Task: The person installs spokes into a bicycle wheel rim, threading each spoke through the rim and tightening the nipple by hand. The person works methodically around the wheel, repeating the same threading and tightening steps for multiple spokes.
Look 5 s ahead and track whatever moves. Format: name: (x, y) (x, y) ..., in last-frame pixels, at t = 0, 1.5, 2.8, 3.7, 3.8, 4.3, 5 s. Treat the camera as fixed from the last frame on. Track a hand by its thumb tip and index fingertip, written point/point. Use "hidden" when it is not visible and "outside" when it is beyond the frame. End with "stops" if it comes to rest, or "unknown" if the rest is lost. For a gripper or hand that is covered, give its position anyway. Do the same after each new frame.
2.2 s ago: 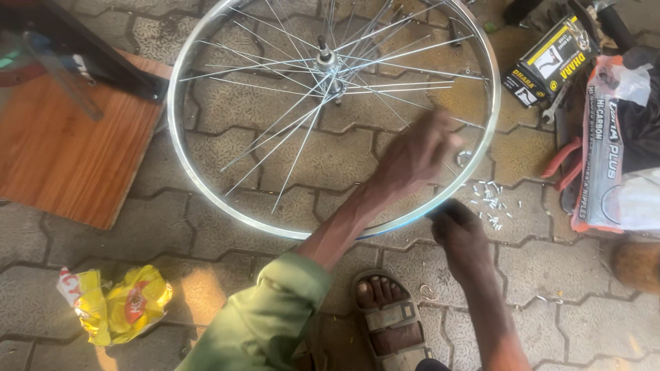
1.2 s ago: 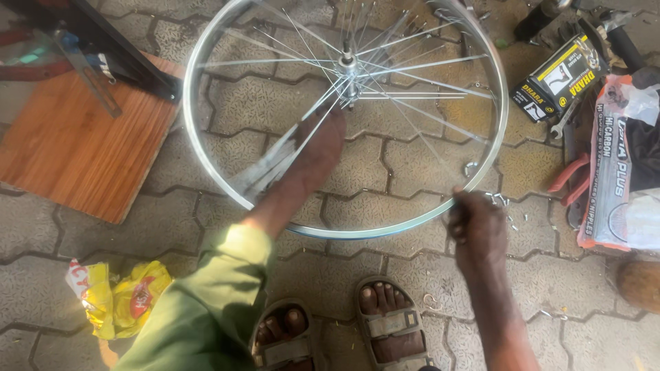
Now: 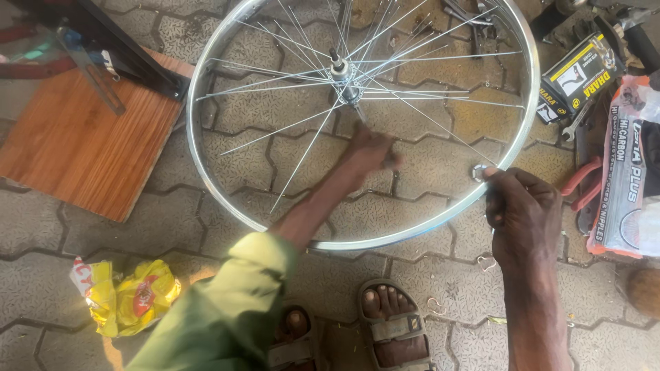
silver spoked bicycle wheel: (353, 80) (352, 96) (348, 97) (346, 86) (347, 86) (338, 86) (345, 86)
left hand: (390, 140)/(361, 124) (341, 66)/(352, 35) (319, 115)/(317, 100) (371, 109)/(365, 112) (371, 117)/(363, 112) (414, 146)/(379, 133) (398, 126)/(403, 113)
right hand: (491, 174)/(490, 194) (483, 181)/(479, 197) (501, 186)/(496, 183) (492, 182)/(492, 181) (493, 183)/(492, 180) (492, 178)/(495, 176) (498, 182)/(498, 175)

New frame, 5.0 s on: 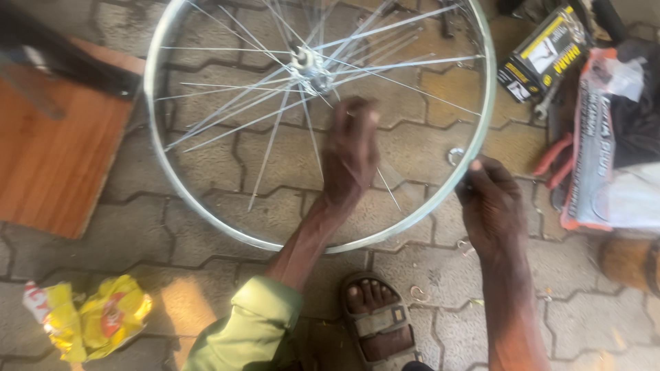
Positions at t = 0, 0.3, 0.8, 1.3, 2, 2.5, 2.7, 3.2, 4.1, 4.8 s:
left hand: (372, 114)/(376, 101) (281, 94)/(278, 73) (289, 91)/(282, 74) (278, 102)/(280, 77) (296, 111)/(289, 95) (311, 124)/(305, 122) (322, 125)/(319, 137) (390, 128)/(370, 121) (443, 156)/(449, 146) (443, 157)/(453, 148)

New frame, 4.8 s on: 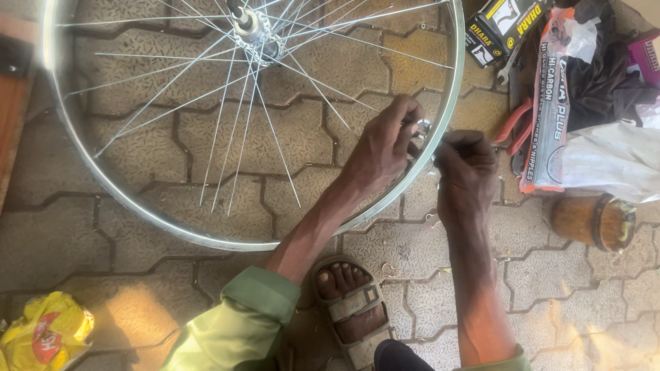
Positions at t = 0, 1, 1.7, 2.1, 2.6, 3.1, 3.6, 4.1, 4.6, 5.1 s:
left hand: (410, 129)/(420, 120) (419, 123)/(428, 116) (415, 126)/(419, 121) (421, 120)/(418, 111) (422, 123)/(427, 92) (422, 108)/(424, 86) (424, 117)/(430, 80) (423, 98)/(423, 80) (360, 138)/(331, 118) (405, 118)/(404, 126)
right hand: (435, 147)/(445, 142) (440, 151)/(445, 145) (438, 143)/(443, 135) (431, 135)/(437, 131) (427, 136)/(433, 133) (426, 136)/(431, 131) (425, 137)/(430, 132) (424, 141)/(428, 139) (427, 121)/(433, 117) (461, 149)/(455, 134)

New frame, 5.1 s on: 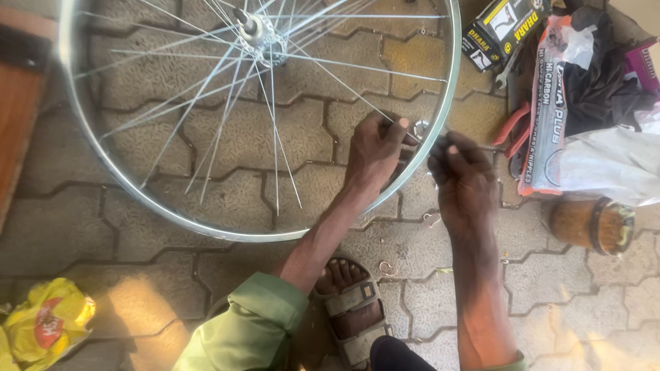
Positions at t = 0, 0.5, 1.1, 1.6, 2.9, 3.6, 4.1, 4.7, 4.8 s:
left hand: (405, 119)/(404, 128) (401, 117)/(397, 120) (398, 118)/(396, 120) (401, 118)/(397, 122) (412, 132)/(425, 105) (416, 133)/(428, 100) (423, 116)/(432, 95) (292, 110)/(273, 83) (284, 117)/(253, 89)
right hand: (459, 151)/(454, 136) (441, 153)/(445, 145) (429, 156)/(437, 153) (429, 155)/(438, 151) (453, 156)/(453, 153) (435, 175)/(437, 164) (443, 176)/(441, 178) (437, 171)/(434, 166) (418, 170)/(417, 168)

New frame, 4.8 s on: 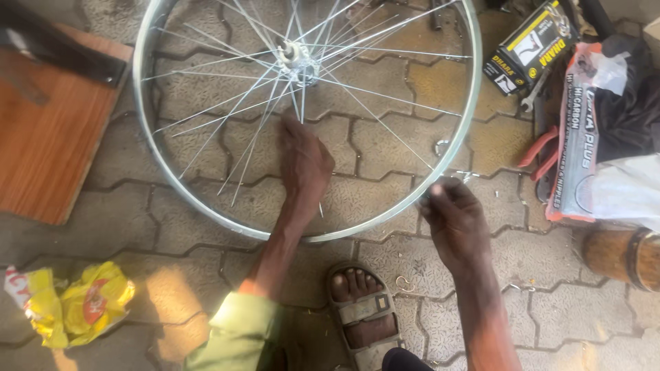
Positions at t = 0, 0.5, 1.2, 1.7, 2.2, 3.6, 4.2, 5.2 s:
left hand: (311, 132)/(285, 106) (367, 136)/(356, 111) (421, 168)/(435, 158) (435, 161)/(431, 161) (438, 156)/(436, 156) (444, 150)/(437, 147) (442, 152)/(452, 127) (443, 152)/(454, 118)
right hand: (439, 188)/(437, 186) (466, 147)/(470, 145) (473, 152)/(476, 142) (438, 192)/(445, 188) (449, 181)/(457, 176) (447, 171)/(449, 163) stops

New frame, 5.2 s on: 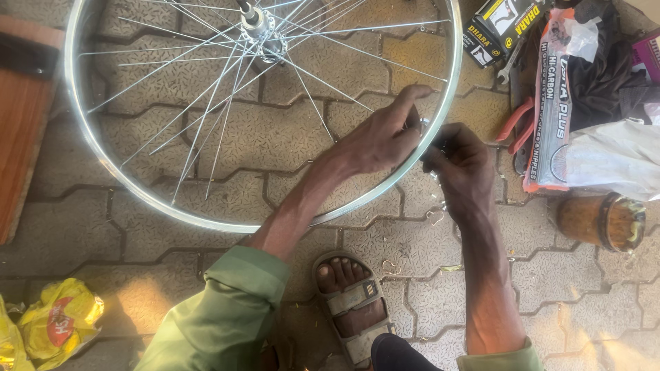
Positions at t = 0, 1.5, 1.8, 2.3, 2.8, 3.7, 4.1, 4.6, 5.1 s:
silver spoked bicycle wheel: (263, 37) (272, 44) (270, 46) (270, 45) (272, 44) (269, 39) (272, 33) (268, 27) (271, 25)
left hand: (423, 131)/(432, 95) (405, 132)/(397, 131) (403, 127)/(394, 130) (403, 128)/(395, 128) (404, 127)/(394, 129) (423, 141)/(431, 130) (428, 135)/(436, 105) (426, 122)/(436, 98) (431, 128)/(445, 92)
right hand: (423, 150)/(428, 144) (452, 156)/(450, 152) (437, 165)/(438, 158) (438, 163)/(445, 162) (435, 166)/(443, 163) (428, 155)/(431, 154) (432, 154)/(434, 151) (424, 149)/(429, 144) (447, 163)/(441, 149)

